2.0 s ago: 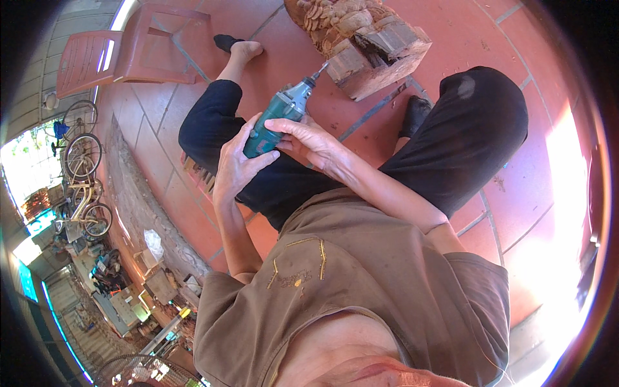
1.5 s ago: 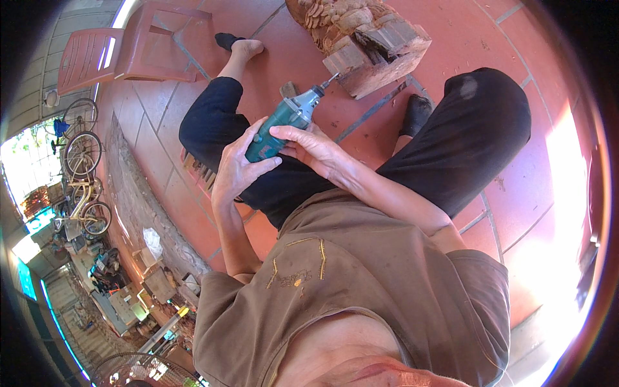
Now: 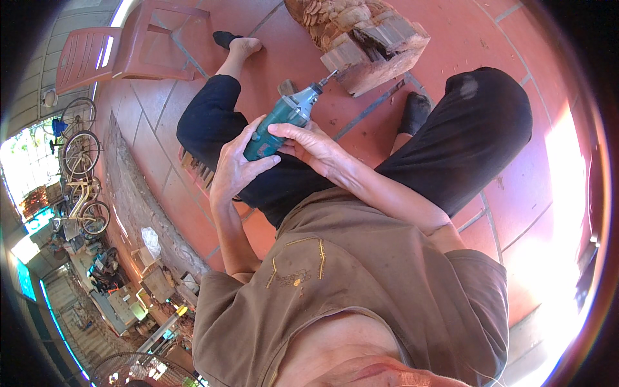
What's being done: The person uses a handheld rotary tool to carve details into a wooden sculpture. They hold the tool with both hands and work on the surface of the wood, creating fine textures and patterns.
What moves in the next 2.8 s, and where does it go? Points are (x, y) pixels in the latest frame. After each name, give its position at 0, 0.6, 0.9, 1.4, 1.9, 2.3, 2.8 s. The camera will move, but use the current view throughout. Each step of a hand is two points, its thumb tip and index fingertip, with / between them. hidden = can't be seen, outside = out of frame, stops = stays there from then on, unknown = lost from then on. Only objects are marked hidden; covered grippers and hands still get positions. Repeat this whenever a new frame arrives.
green rotary carving tool: (280, 118) (278, 113) (275, 109) (277, 115) (282, 121) (273, 128) (281, 117)
left hand: (277, 159)/(266, 117) (277, 155)/(263, 114) (275, 152)/(261, 111) (275, 157)/(262, 115) (275, 162)/(264, 120) (269, 171)/(257, 126) (277, 159)/(262, 115)
right hand: (272, 126)/(270, 120) (269, 121)/(267, 116) (267, 117)/(265, 112) (268, 123)/(267, 116) (272, 130)/(270, 122) (264, 139)/(262, 132) (271, 127)/(270, 118)

